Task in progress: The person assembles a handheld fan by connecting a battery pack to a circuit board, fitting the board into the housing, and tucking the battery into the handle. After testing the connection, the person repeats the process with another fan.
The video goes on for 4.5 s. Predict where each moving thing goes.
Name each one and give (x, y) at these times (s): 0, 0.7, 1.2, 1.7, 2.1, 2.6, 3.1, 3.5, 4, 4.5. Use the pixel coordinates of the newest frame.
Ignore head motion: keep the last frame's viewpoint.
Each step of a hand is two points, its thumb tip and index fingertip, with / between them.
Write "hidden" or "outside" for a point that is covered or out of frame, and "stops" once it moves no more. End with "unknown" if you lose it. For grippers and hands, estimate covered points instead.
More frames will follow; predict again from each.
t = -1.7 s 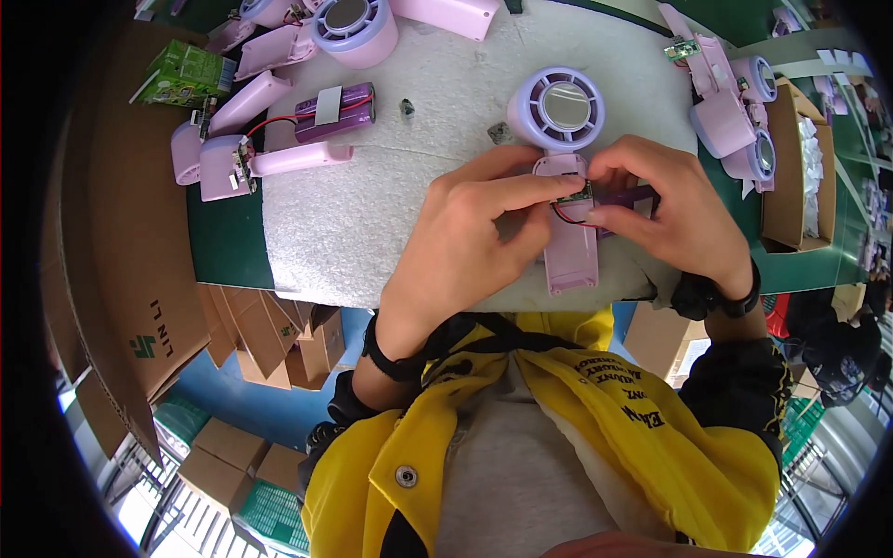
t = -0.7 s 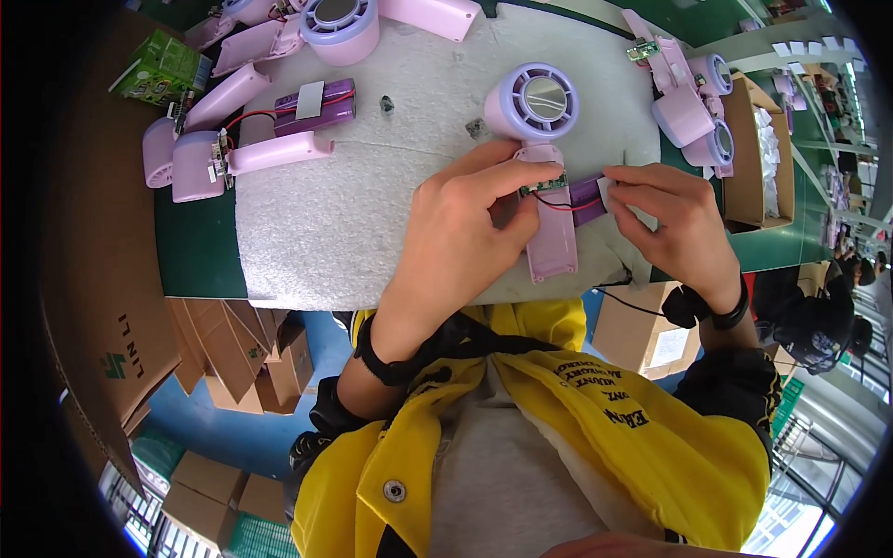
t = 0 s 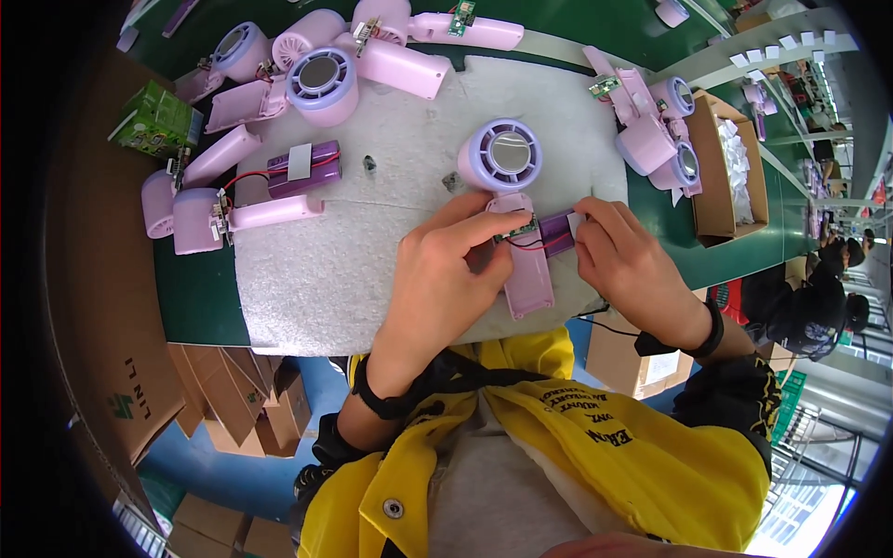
pink and lavender handheld fan: (512, 202) (514, 203) (514, 202) (511, 203) (510, 204) (514, 205) (516, 204) (515, 201) (517, 204) (525, 217)
purple battery pack: (561, 232) (571, 229) (586, 254) (592, 284) (561, 290) (536, 286) (533, 277) (524, 272) (527, 274) (547, 274)
left hand: (496, 249)/(520, 216) (500, 248)/(520, 214) (502, 248)/(521, 213) (512, 251)/(521, 214) (514, 251)/(523, 216) (509, 251)/(528, 214) (511, 257)/(534, 212) (518, 281)/(531, 213) (517, 282)/(531, 211) (531, 287)/(541, 223)
right hand: (586, 248)/(586, 238) (732, 171)/(734, 151) (585, 274)/(557, 219) (621, 347)/(551, 246) (580, 338)/(542, 253) (556, 326)/(542, 270) (549, 321)/(552, 275) (534, 319)/(538, 259) (539, 300)/(533, 249) (534, 304)/(544, 230)

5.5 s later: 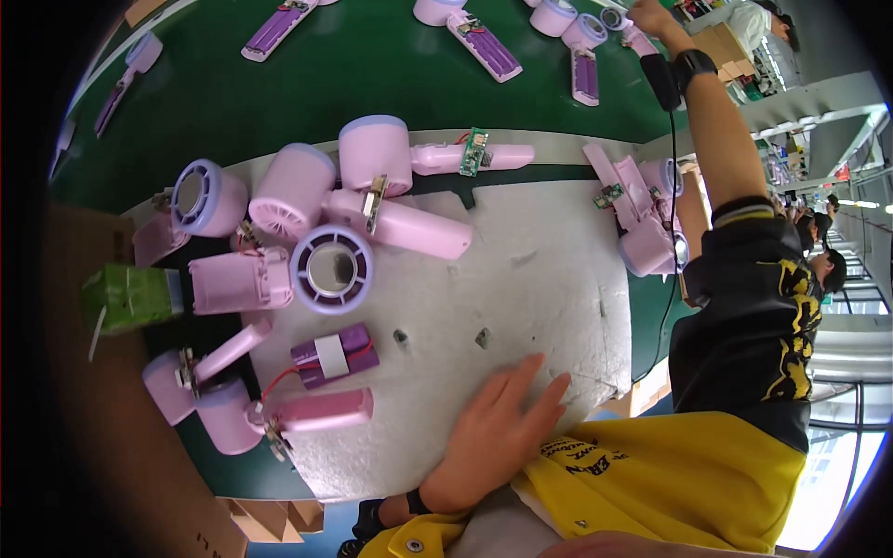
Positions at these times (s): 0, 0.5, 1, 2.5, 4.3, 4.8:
pink and lavender handheld fan: hidden hidden (622, 85) (547, 338) (521, 331) (521, 331)
purple battery pack: (335, 356) (335, 356) (335, 356) (555, 330) (582, 348) (592, 343)
left hand: (550, 411)/(560, 379) (551, 401)/(556, 364) (559, 366)/(554, 335) (551, 360)/(535, 349) (503, 404)/(518, 388) (511, 395)/(515, 377)
right hand: (624, 19)/(632, 21) (607, 57)/(612, 57) (654, 119)/(630, 87) (556, 295)/(504, 243) (542, 375)/(549, 345) (550, 362)/(559, 350)

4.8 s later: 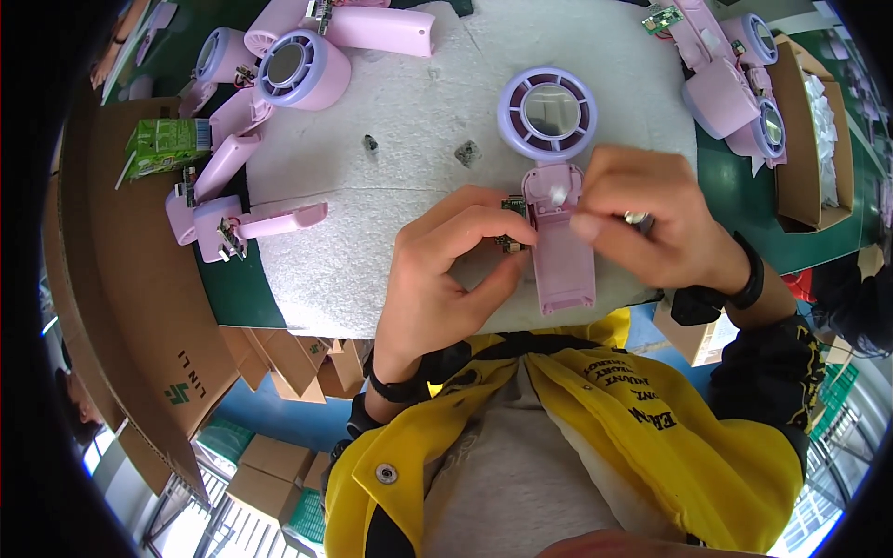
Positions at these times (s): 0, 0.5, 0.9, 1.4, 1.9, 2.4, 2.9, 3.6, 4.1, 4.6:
purple battery pack: (636, 219) (621, 205) (625, 248) (628, 243) (627, 250) (617, 244) (616, 237) (613, 241) (620, 229) (625, 231)
small green circuit board: (513, 220) (510, 215) (508, 211) (515, 226) (522, 213) (556, 216) (560, 213) (565, 219) (558, 203) (561, 208)
left hand: (523, 262)/(525, 234) (531, 259)/(528, 234) (528, 259)/(534, 232) (522, 260)/(522, 206) (522, 252)/(515, 207) (529, 243)/(554, 192) (530, 238)/(544, 203) (524, 245)/(545, 211) (538, 226)/(548, 181) (537, 233)/(549, 181)
right hand: (579, 231)/(596, 220) (565, 242)/(559, 224) (562, 245)/(549, 229) (565, 236)/(551, 225) (565, 236)/(558, 224) (576, 225)/(559, 183) (569, 221)/(560, 189) (572, 232)/(556, 196) (568, 212)/(568, 180) (581, 214)/(580, 191)

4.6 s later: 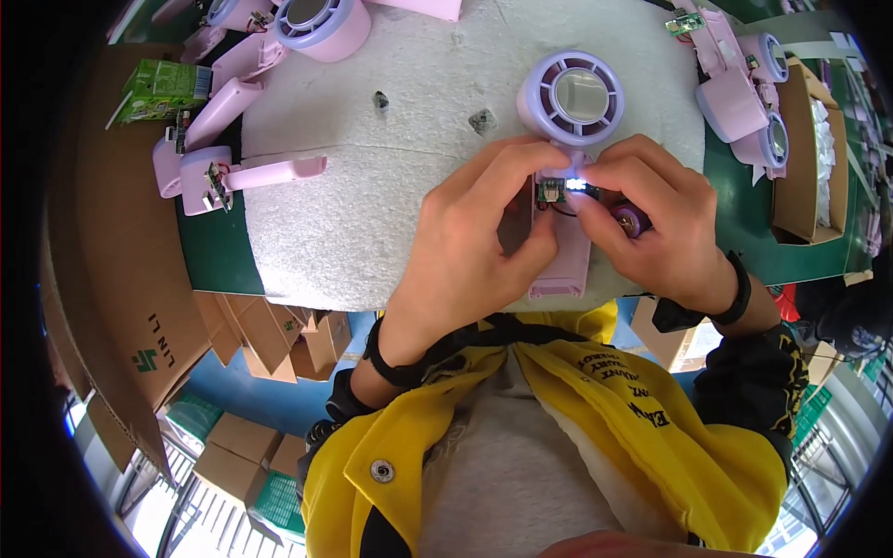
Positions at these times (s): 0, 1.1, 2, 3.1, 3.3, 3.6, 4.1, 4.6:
purple battery pack: (629, 219) (627, 218) (621, 209) (619, 213) (628, 212) (628, 212) (647, 273) (641, 282)
small green circuit board: (565, 190) (581, 197) (564, 201) (562, 200) (565, 202) (564, 198) (575, 200) (582, 198)
white adhesive backing paper: hidden hidden (627, 201) (637, 204) (815, 119) hidden hidden hidden
left hand: (537, 213)/(557, 160) (534, 202)/(578, 175) (539, 215)/(575, 188) (534, 213)/(567, 183) (540, 215)/(574, 184) (540, 211)/(572, 181) (550, 216)/(583, 180) (554, 216)/(583, 177)
right hand: (583, 199)/(587, 174) (589, 231)/(602, 186) (641, 242)/(640, 232) (661, 223)/(663, 205) (802, 171)/(804, 154) (660, 223)/(659, 167) (648, 323)/(609, 210) (651, 340)/(618, 221)

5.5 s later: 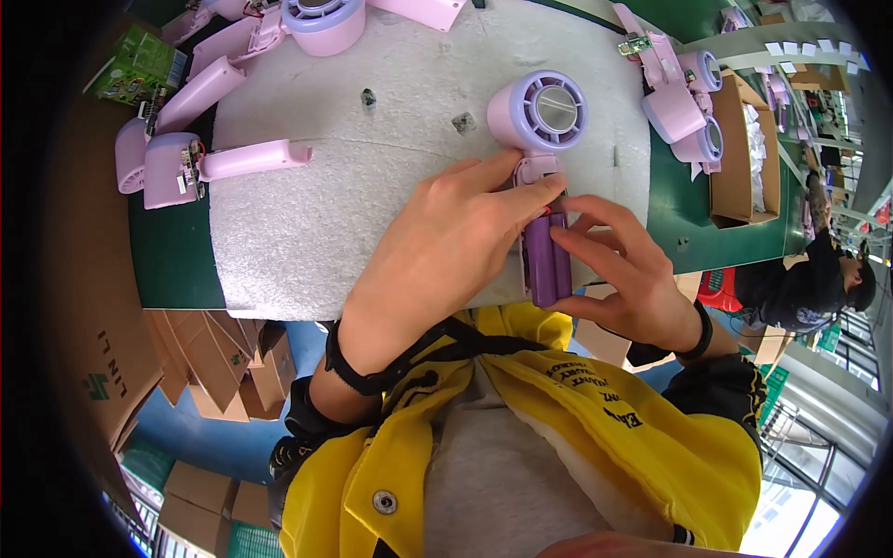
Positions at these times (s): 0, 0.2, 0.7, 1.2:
left hand: (524, 212)/(556, 176) (524, 213)/(557, 179) (535, 241)/(562, 178) (537, 250)/(560, 183)
right hand: (556, 303)/(559, 242) (560, 301)/(564, 245) (548, 292)/(559, 215) (554, 254)/(546, 217)

